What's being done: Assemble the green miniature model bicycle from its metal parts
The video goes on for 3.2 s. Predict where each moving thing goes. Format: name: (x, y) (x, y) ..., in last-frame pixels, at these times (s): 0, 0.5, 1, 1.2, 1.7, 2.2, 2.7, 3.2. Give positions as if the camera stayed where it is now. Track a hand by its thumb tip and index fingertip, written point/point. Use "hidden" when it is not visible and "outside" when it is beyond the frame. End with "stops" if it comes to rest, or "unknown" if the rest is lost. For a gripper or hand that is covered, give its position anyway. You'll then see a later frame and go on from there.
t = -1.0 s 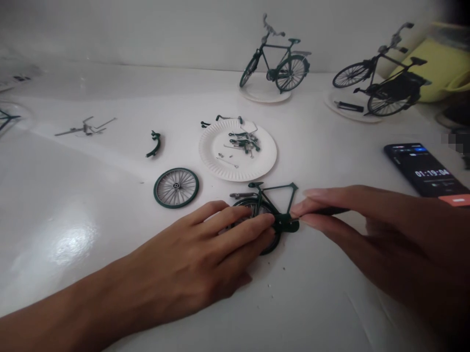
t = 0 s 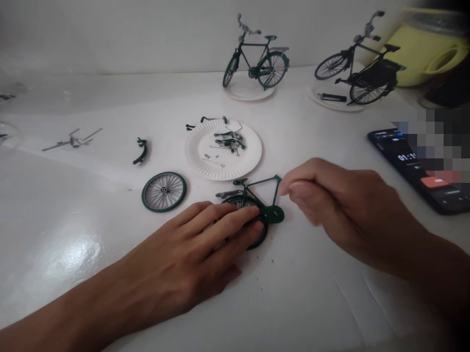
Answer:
small black screwdriver: (301, 204) (302, 205) (303, 203) (303, 202) (303, 196) (300, 195) (295, 204) (298, 202)
right hand: (289, 191)/(285, 199) (275, 225)/(269, 211) (275, 226)/(273, 211) unknown

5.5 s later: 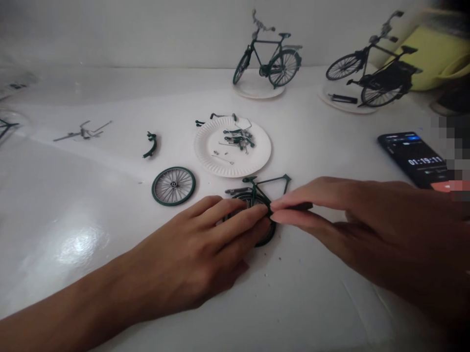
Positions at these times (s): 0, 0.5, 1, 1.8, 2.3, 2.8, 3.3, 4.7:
partly assembled green model bicycle frame with rear wheel: (264, 199) (263, 199) (263, 199) (263, 196) (266, 207) (256, 215) (248, 208) (267, 188)
small black screwdriver: hidden hidden (307, 205) (323, 167) (331, 147) (319, 160) stops
left hand: (245, 252)/(270, 227) (244, 252)/(270, 226) (246, 252)/(272, 224) (246, 252)/(273, 223) (237, 262)/(268, 227) (204, 206)/(225, 187) (223, 230)/(236, 183) (223, 220)/(218, 156)

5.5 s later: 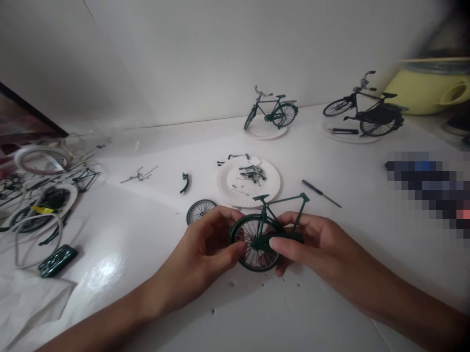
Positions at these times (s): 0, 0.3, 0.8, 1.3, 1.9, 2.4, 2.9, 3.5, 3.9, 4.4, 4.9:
partly assembled green model bicycle frame with rear wheel: (268, 230) (267, 230) (267, 232) (268, 233) (286, 262) (284, 252) (296, 274) (304, 285) (300, 252) (331, 172) (334, 159)
left hand: (251, 242)/(249, 223) (250, 242)/(249, 224) (254, 241)/(251, 225) (259, 259)/(253, 230) (255, 278)/(267, 245) (251, 273)/(257, 236) (240, 282)/(260, 262) (234, 287)/(257, 269) (239, 271)/(250, 240) (208, 202)/(215, 197) (249, 175)/(256, 175)
right hand: (269, 237)/(267, 234) (267, 239)/(266, 235) (267, 239)/(267, 235) (267, 249)/(266, 236) (267, 269)/(262, 254) (266, 265)/(260, 256) (274, 281)/(263, 268) (280, 283)/(266, 270) (278, 261)/(271, 252) (305, 182)/(313, 192) (312, 171)/(309, 170)

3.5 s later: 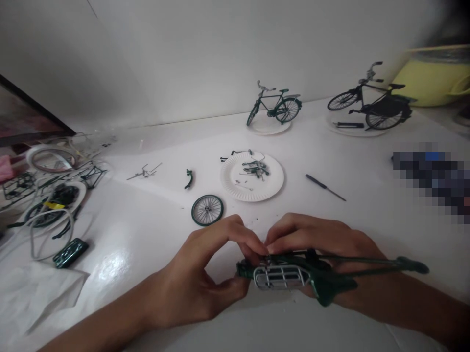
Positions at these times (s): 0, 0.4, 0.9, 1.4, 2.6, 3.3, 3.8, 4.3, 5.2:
partly assembled green model bicycle frame with rear wheel: (308, 274) (304, 244) (335, 166) (338, 152) (318, 189) (295, 219) (301, 218) (302, 218) (298, 223)
left hand: (239, 277)/(262, 258) (244, 262)/(254, 231) (213, 196)/(220, 192) (253, 171)/(259, 171) (237, 179)/(237, 181) (263, 209)/(279, 197) unknown
right hand: (284, 274)/(270, 261) (282, 253)/(276, 243) (309, 175)/(317, 186) (316, 164)/(313, 164) (304, 196)/(303, 201) (287, 233)/(286, 232) (286, 235)/(286, 236) (286, 234)/(285, 235) (288, 239)/(293, 244)

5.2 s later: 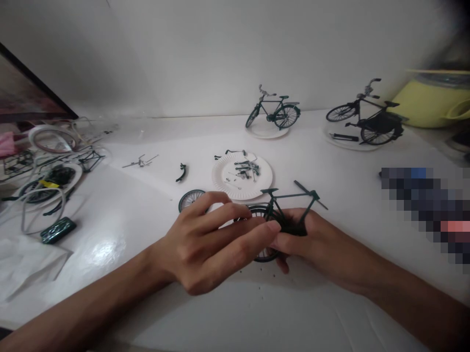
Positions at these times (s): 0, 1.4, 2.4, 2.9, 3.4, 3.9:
partly assembled green model bicycle frame with rear wheel: (273, 221) (273, 218) (274, 220) (308, 183) (328, 171) (329, 171)
left hand: (257, 243)/(270, 227) (260, 239)/(270, 228) (225, 195)/(243, 197) (212, 177)/(219, 174) (250, 160)/(254, 161) (255, 160)/(259, 161)
right hand: (261, 235)/(266, 241) (259, 235)/(263, 240) (260, 235)/(262, 236) (289, 192)/(288, 198) (306, 176)/(300, 178) (306, 177)/(299, 178)

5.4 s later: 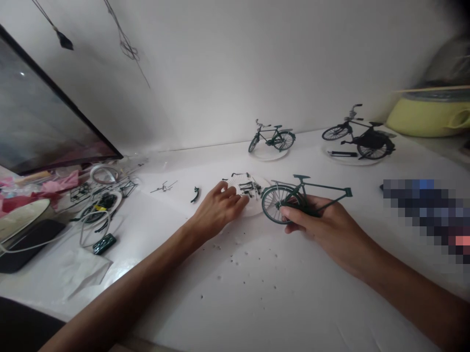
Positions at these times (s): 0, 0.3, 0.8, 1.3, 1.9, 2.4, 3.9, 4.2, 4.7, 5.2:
partly assembled green model bicycle frame with rear wheel: (297, 199) (296, 200) (293, 203) (291, 204) (290, 204) (283, 206) (274, 214) stops
left hand: (240, 201)/(246, 202) (238, 199)/(246, 198) (242, 201)/(249, 196) (243, 203)/(249, 200) (232, 192)/(231, 193) (244, 207)/(248, 202) (234, 212)/(231, 214) (232, 209)/(230, 212) stops
right hand: (281, 206)/(282, 210) (278, 206)/(278, 209) (277, 210)/(280, 215) (273, 212)/(278, 216) (275, 212)/(279, 217) (269, 215)/(271, 218) (260, 222)/(263, 228) (259, 225)/(263, 232) stops

